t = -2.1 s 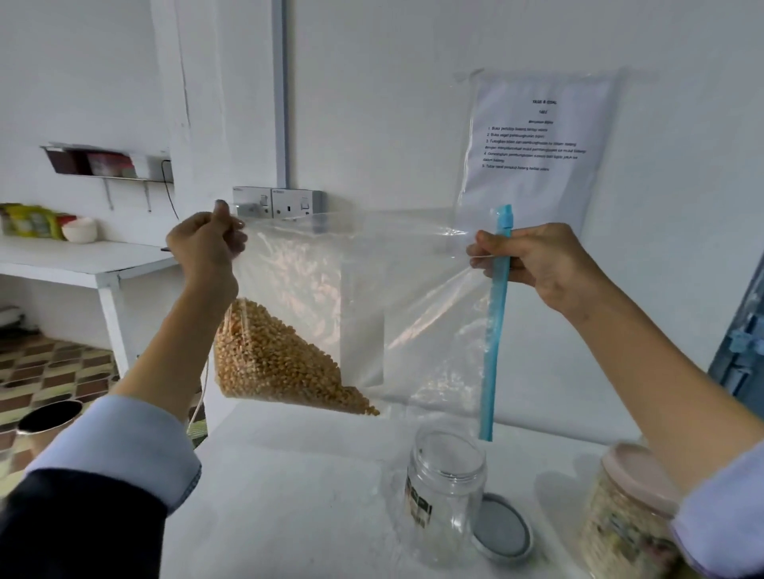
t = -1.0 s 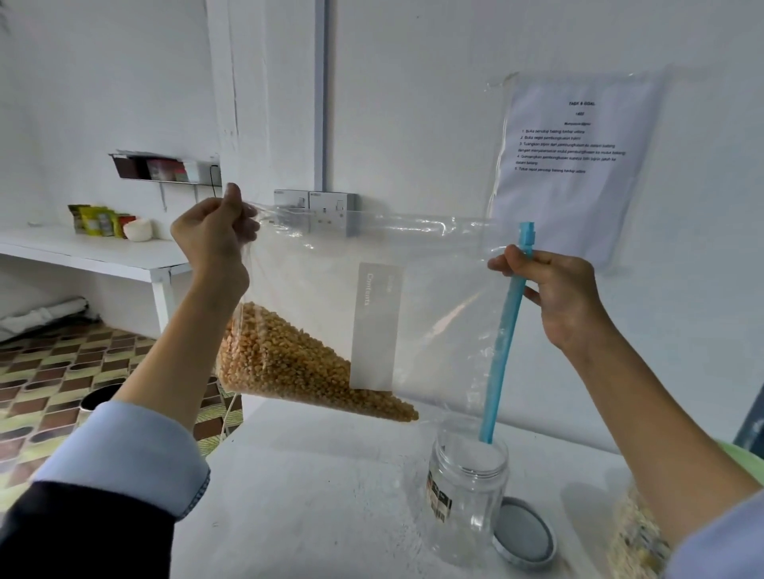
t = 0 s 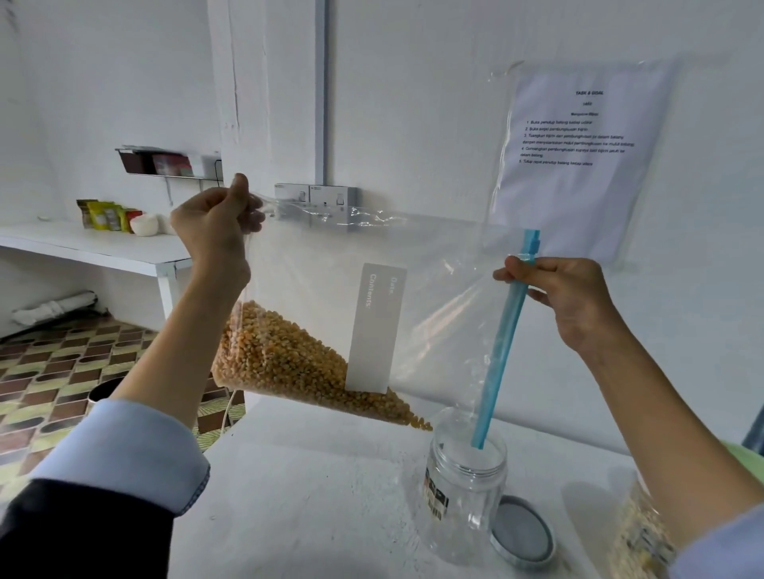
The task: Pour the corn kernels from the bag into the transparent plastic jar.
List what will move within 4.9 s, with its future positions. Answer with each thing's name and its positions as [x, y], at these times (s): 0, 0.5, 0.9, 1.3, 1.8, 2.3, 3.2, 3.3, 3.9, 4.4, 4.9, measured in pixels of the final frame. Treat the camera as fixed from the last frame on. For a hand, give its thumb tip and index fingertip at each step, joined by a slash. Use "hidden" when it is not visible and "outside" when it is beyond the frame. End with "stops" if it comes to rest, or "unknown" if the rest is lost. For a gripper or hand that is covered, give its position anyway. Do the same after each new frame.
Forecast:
left hand: [245, 175]/[253, 198] [244, 164]/[257, 187] [245, 153]/[258, 176] [261, 142]/[271, 166] [257, 134]/[269, 158] [251, 134]/[263, 158] [244, 144]/[255, 166] [244, 148]/[253, 169] [241, 150]/[250, 171] [241, 147]/[254, 167] [242, 145]/[254, 167]
right hand: [505, 253]/[503, 261] [515, 252]/[511, 261] [520, 255]/[514, 264] [532, 255]/[524, 260] [528, 257]/[522, 264] [521, 261]/[517, 268] [513, 260]/[505, 268] [513, 261]/[505, 267] [508, 265]/[501, 270] [510, 266]/[505, 273] [515, 266]/[508, 271]

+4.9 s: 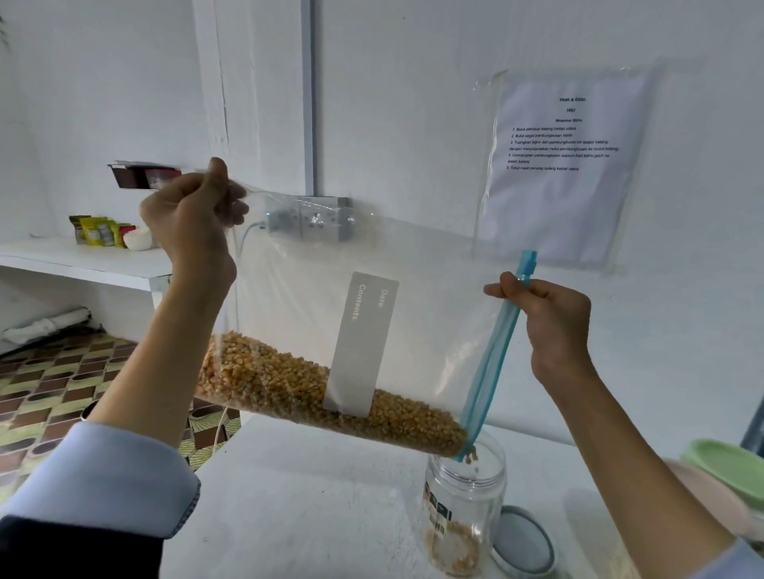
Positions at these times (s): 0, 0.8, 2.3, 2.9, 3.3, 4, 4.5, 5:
left hand: [225, 158]/[237, 180] [212, 161]/[233, 197] [226, 161]/[225, 199] [223, 158]/[220, 197] [225, 154]/[221, 196] [208, 155]/[212, 196] stops
right hand: [504, 272]/[497, 277] [504, 272]/[499, 277] [502, 268]/[500, 277] [497, 267]/[494, 275] [496, 267]/[492, 277] [497, 259]/[492, 270] [481, 261]/[478, 270] [500, 261]/[493, 269]

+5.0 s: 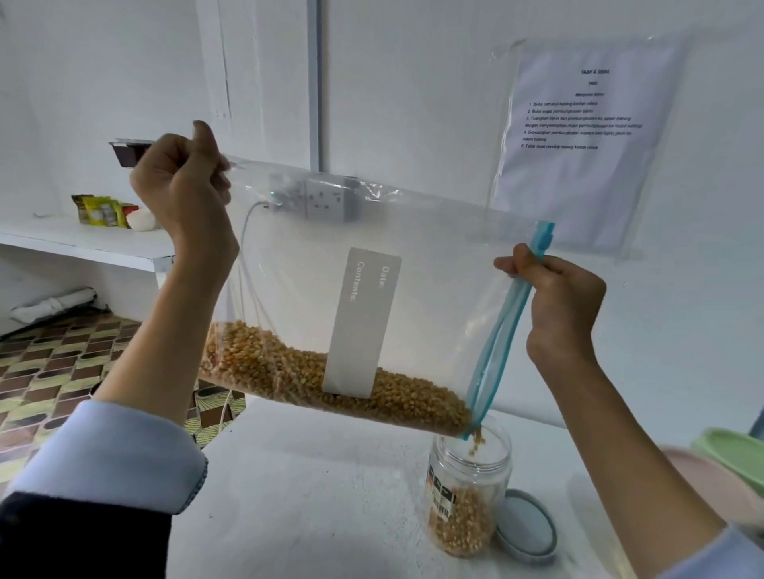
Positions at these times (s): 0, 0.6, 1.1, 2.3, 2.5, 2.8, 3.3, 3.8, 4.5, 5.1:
left hand: [212, 126]/[214, 169] [223, 130]/[223, 169] [232, 139]/[230, 175] [227, 126]/[222, 169] [229, 124]/[221, 171] [225, 130]/[218, 174] [226, 135]/[221, 175] [216, 127]/[216, 168] [203, 112]/[198, 161] [210, 114]/[208, 160]
right hand: [516, 242]/[508, 251] [508, 246]/[502, 256] [505, 251]/[498, 263] [519, 250]/[513, 262] [510, 250]/[508, 262] [504, 251]/[501, 264] [508, 249]/[505, 263] [496, 249]/[493, 265] [514, 248]/[509, 262] [505, 251]/[501, 263]

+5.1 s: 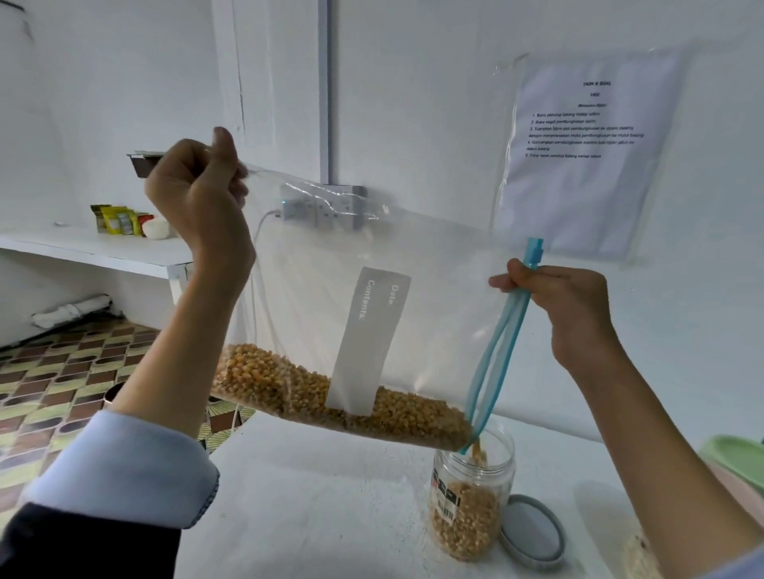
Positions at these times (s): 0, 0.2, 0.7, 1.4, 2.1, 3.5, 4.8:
right hand: [507, 258]/[504, 270] [506, 256]/[503, 267] [511, 261]/[508, 271] [511, 267]/[506, 276] [508, 259]/[505, 269] [513, 263]/[507, 272] [521, 267]/[516, 274]

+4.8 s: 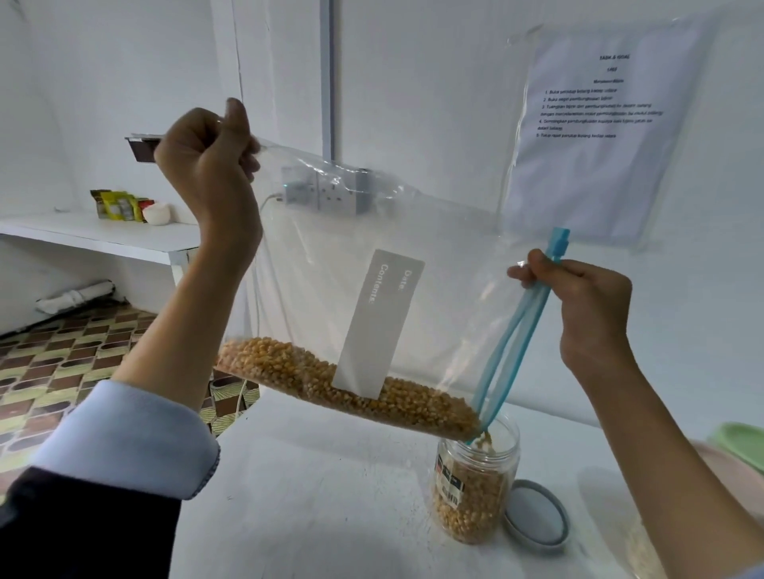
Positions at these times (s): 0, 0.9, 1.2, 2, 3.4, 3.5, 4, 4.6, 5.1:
left hand: [242, 105]/[227, 152] [251, 104]/[238, 151] [251, 100]/[244, 145] [256, 101]/[243, 149] [222, 83]/[219, 138] [224, 81]/[224, 132] [236, 96]/[236, 145] [241, 89]/[242, 139] [239, 72]/[237, 126]
right hand: [533, 251]/[528, 258] [534, 255]/[527, 263] [530, 246]/[525, 255] [518, 243]/[514, 256] [528, 248]/[525, 257] [523, 246]/[520, 258] [526, 250]/[523, 261] [524, 246]/[519, 257] [525, 253]/[519, 263]

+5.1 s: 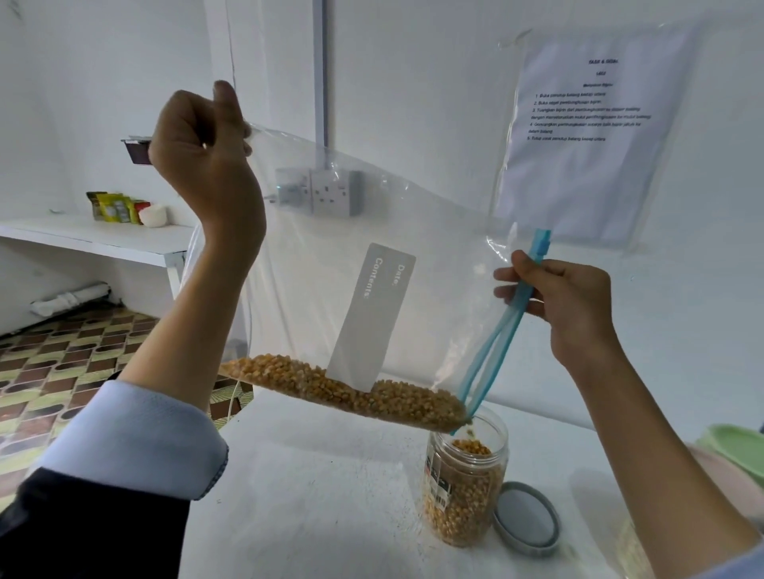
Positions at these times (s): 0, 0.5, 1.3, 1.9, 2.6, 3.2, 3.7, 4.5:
left hand: [224, 73]/[221, 126] [222, 71]/[223, 129] [243, 77]/[246, 131] [231, 71]/[234, 129] [245, 85]/[242, 138] [278, 190]/[265, 154] [270, 138]/[269, 132] [289, 137]/[288, 133]
right hand: [513, 254]/[507, 264] [513, 260]/[508, 274] [527, 258]/[523, 274] [520, 253]/[510, 264] [525, 258]/[514, 269] [506, 290]/[504, 279] [523, 285]/[520, 277] [525, 288]/[520, 280]

